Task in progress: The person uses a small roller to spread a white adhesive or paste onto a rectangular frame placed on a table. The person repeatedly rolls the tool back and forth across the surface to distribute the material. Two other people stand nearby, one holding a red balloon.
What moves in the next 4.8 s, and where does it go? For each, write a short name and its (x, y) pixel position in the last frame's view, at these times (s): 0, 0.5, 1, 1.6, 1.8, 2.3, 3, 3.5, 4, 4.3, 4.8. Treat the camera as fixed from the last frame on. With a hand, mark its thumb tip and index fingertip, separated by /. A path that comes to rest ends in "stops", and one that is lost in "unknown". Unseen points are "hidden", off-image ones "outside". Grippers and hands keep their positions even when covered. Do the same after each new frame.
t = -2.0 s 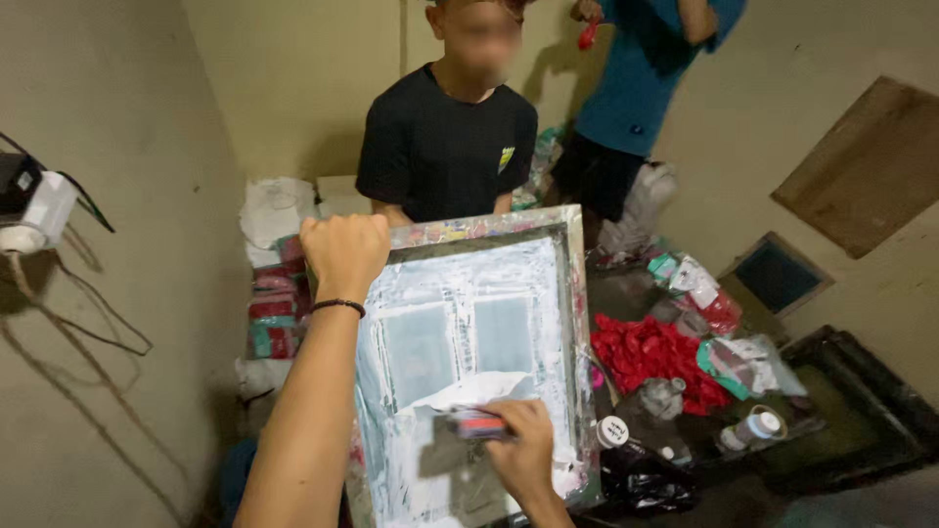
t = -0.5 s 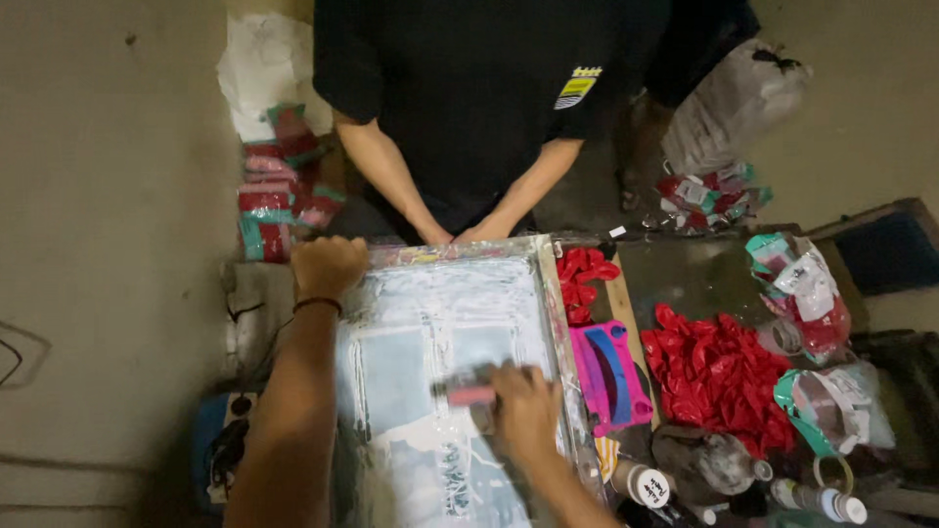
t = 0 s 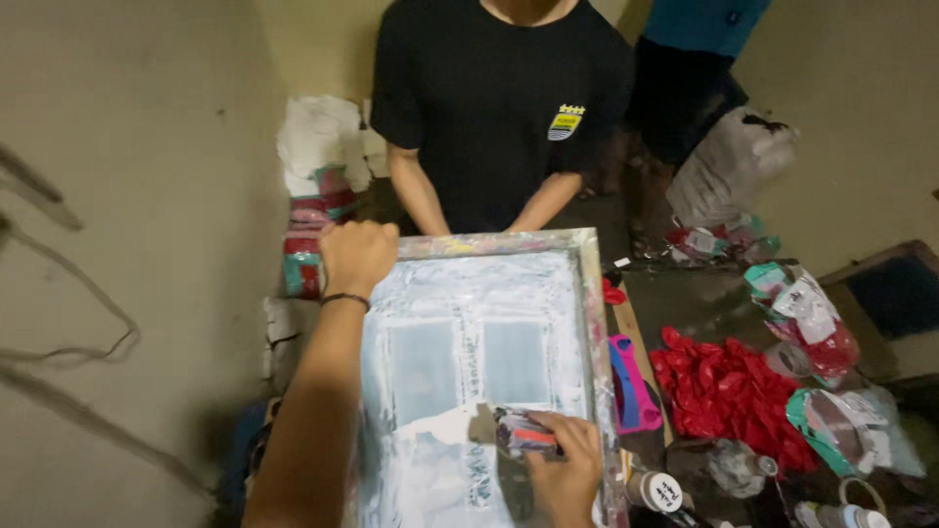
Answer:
screen printing frame with white ink: (475, 403) (482, 399) (470, 385) (474, 394) (472, 398) (469, 402) (468, 404) (474, 400) (472, 404) (469, 406) (462, 401)
small squeegee with red-striped handle: (525, 433) (415, 466) (418, 336) (423, 434) (473, 444) (516, 485) outside (526, 483) (546, 487) (514, 475) (497, 344)
left hand: (384, 229)/(379, 245) (382, 211)/(373, 228) (394, 240)/(393, 253) (396, 246)/(387, 258) (389, 232)/(374, 243) (374, 211)/(360, 224) (366, 212)/(349, 226) (365, 216)/(343, 234) (371, 218)/(349, 239) (371, 216)/(359, 233) (381, 228)/(370, 247)
right hand: (532, 447)/(531, 419) (443, 466)/(424, 439) (433, 350)/(426, 331) (435, 450)/(428, 416) (484, 451)/(473, 424) (532, 499)/(521, 467) outside/(523, 527) (545, 501)/(537, 460) (563, 507)/(560, 470) (536, 484)/(525, 452) (513, 354)/(508, 333)

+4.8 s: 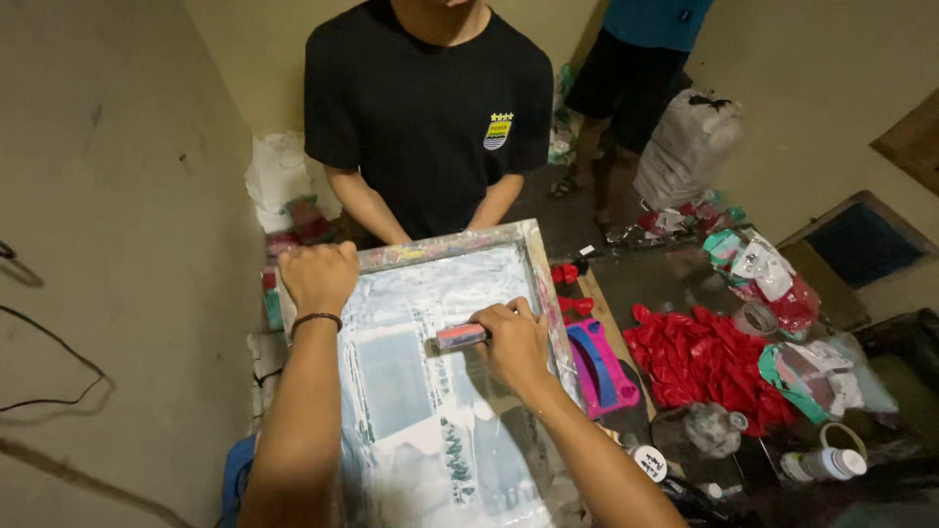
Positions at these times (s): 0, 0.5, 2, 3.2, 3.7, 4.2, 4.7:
small squeegee with red-striped handle: (462, 337) (470, 411) (386, 372) (512, 397) (509, 437) (542, 419) (527, 423)
left hand: (339, 244)/(333, 264) (358, 272)/(353, 290) (369, 269)/(362, 284) (302, 229)/(301, 250) (319, 235)/(317, 267) (318, 233)/(308, 252) (320, 234)/(320, 257)
right hand: (479, 345)/(472, 326) (486, 413)/(476, 394) (405, 371)/(392, 357) (501, 407)/(509, 387) (517, 447)/(507, 419) (546, 431)/(546, 404) (538, 434)/(531, 407)

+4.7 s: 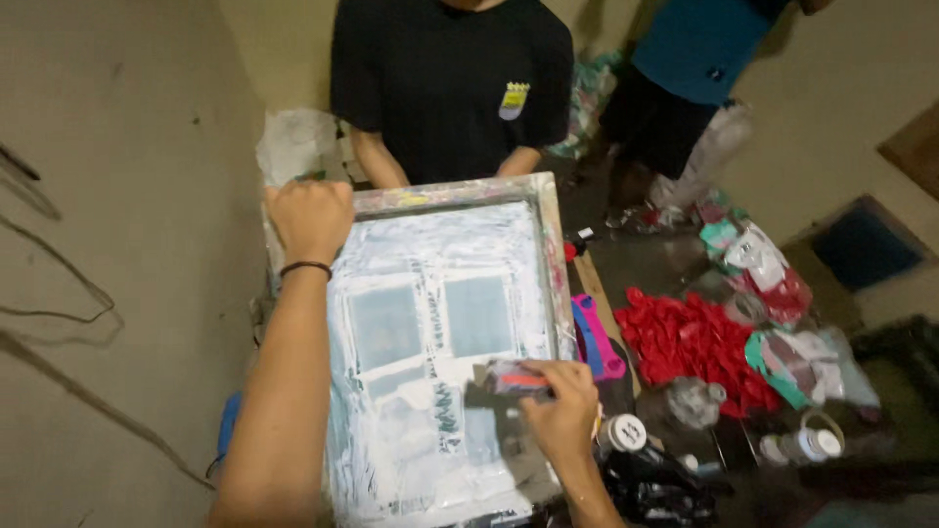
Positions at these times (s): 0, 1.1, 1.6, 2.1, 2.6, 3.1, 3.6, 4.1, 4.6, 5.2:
small squeegee with red-striped handle: (518, 380) (465, 353) (380, 378) (390, 297) (388, 376) (476, 368) (378, 417) (469, 457) (505, 407) (502, 436)
left hand: (330, 186)/(329, 209) (363, 227)/(354, 240) (349, 185)/(347, 202) (364, 203)/(358, 223) (373, 231)/(368, 247) (346, 192)/(342, 213) (339, 175)/(336, 193) (337, 166)/(337, 186) (323, 176)/(321, 197) (326, 179)/(301, 205)
right hand: (528, 392)/(523, 365) (481, 368)/(469, 341) (406, 380)/(391, 359) (406, 312)/(398, 290) (406, 376)/(395, 360) (482, 380)/(483, 356) (413, 403)/(391, 397) (485, 483)/(470, 439) (512, 427)/(497, 391) (517, 448)/(504, 413)

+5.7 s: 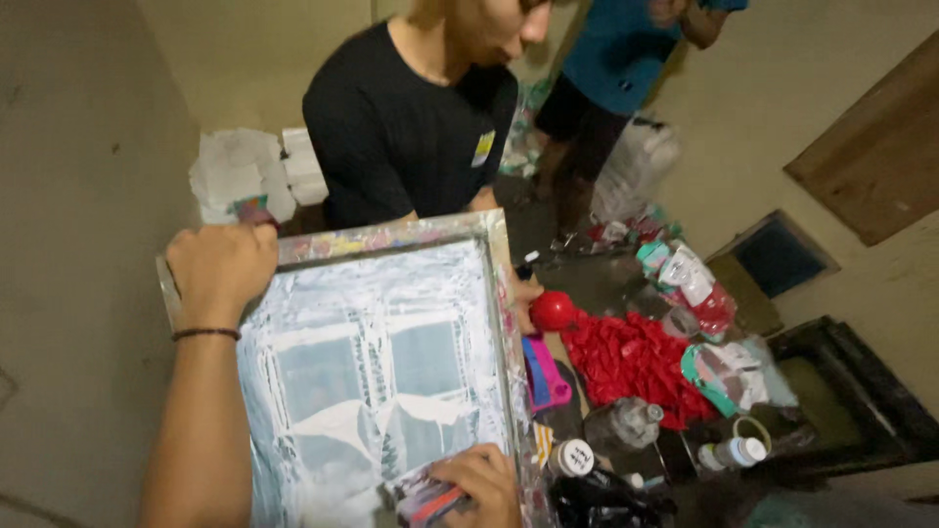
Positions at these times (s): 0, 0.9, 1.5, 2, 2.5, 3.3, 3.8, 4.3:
screen printing frame with white ink: (379, 403) (383, 400) (389, 387) (396, 392) (384, 383) (395, 377) (399, 384) (387, 383)
small squeegee with red-striped handle: (430, 497) (449, 430) (416, 321) (417, 402) (325, 445) (331, 341) (337, 430) (434, 395)
left hand: (253, 229)/(243, 254) (260, 223)/(257, 247) (297, 237)/(292, 256) (315, 263)/(310, 277) (289, 219)/(281, 238) (320, 250)/(316, 263) (320, 257)/(317, 269) (295, 225)/(289, 241)
right hand: (446, 506)/(429, 474) (470, 442)/(455, 410) (432, 332)/(423, 313) (435, 409)/(423, 387) (356, 438)/(332, 416) (351, 351)/(340, 329) (360, 424)/(338, 413) (438, 401)/(432, 379)

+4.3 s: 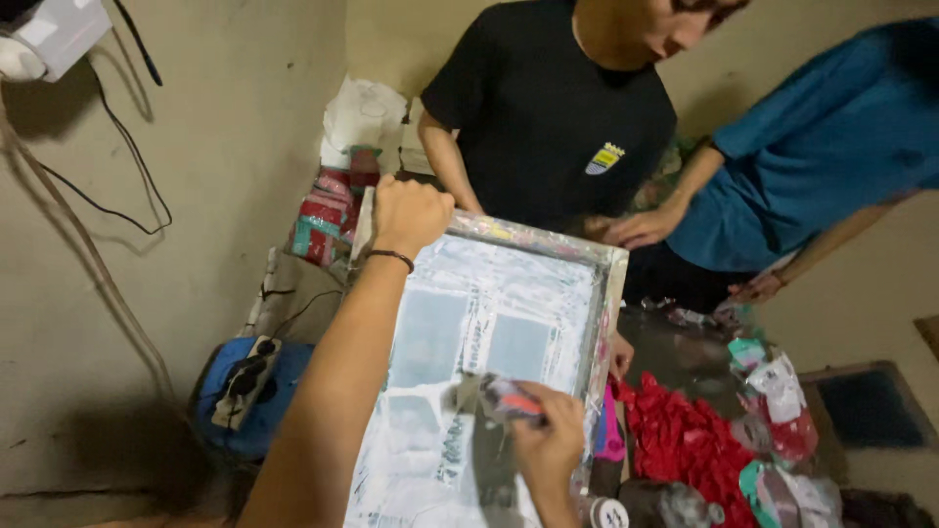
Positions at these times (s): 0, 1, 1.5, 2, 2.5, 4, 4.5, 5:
small squeegee with red-striped handle: (514, 402) (396, 433) (472, 458) (501, 407) (505, 315) (436, 295) (410, 372) (549, 366)
left hand: (443, 193)/(428, 206) (440, 180)/(425, 199) (441, 192)/(424, 205) (444, 189)/(428, 206) (434, 224)/(421, 239) (440, 215)/(434, 223) (434, 236)/(425, 245) (446, 196)/(435, 210)
right hand: (514, 408)/(518, 386) (430, 440)/(409, 419) (484, 480)/(479, 447) (527, 416)/(514, 392) (517, 330)/(515, 311) (456, 310)/(449, 293) (422, 376)/(423, 369) (541, 370)/(557, 383)

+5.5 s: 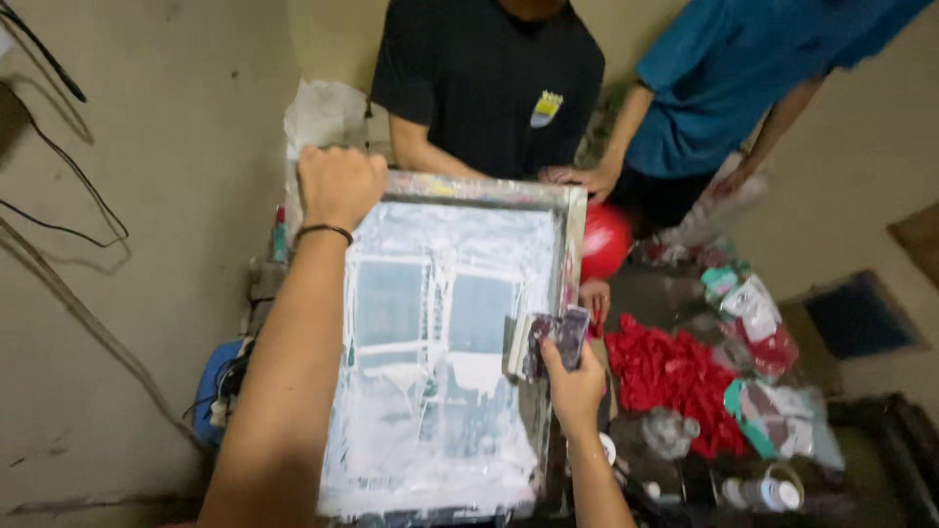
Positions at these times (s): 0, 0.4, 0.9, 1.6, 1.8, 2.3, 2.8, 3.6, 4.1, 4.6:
screen printing frame with white ink: (436, 340) (423, 338) (410, 317) (411, 358) (418, 356) (425, 340) (427, 331) (422, 348) (422, 338) (432, 333)
small squeegee with red-striped handle: (549, 342) (539, 347) (537, 346) (547, 360) (546, 357) (456, 388) (459, 283) (438, 356) (372, 296) (379, 282)
left hand: (373, 156)/(358, 175) (341, 157)/(329, 172) (327, 137)/(308, 159) (357, 147)/(355, 162) (345, 151)/(347, 157) (350, 156)/(333, 174) (361, 166)/(345, 186) (372, 206)/(360, 220) (368, 168)/(369, 183) (383, 186)/(379, 202)
right hand: (549, 343)/(552, 345) (532, 352)/(546, 360) (531, 348)/(545, 335) (545, 358)/(549, 354) (537, 362)/(546, 351) (489, 398)/(475, 370) (480, 298)/(480, 281) (453, 368)/(450, 342) (399, 298)/(399, 297) (405, 296)/(393, 277)

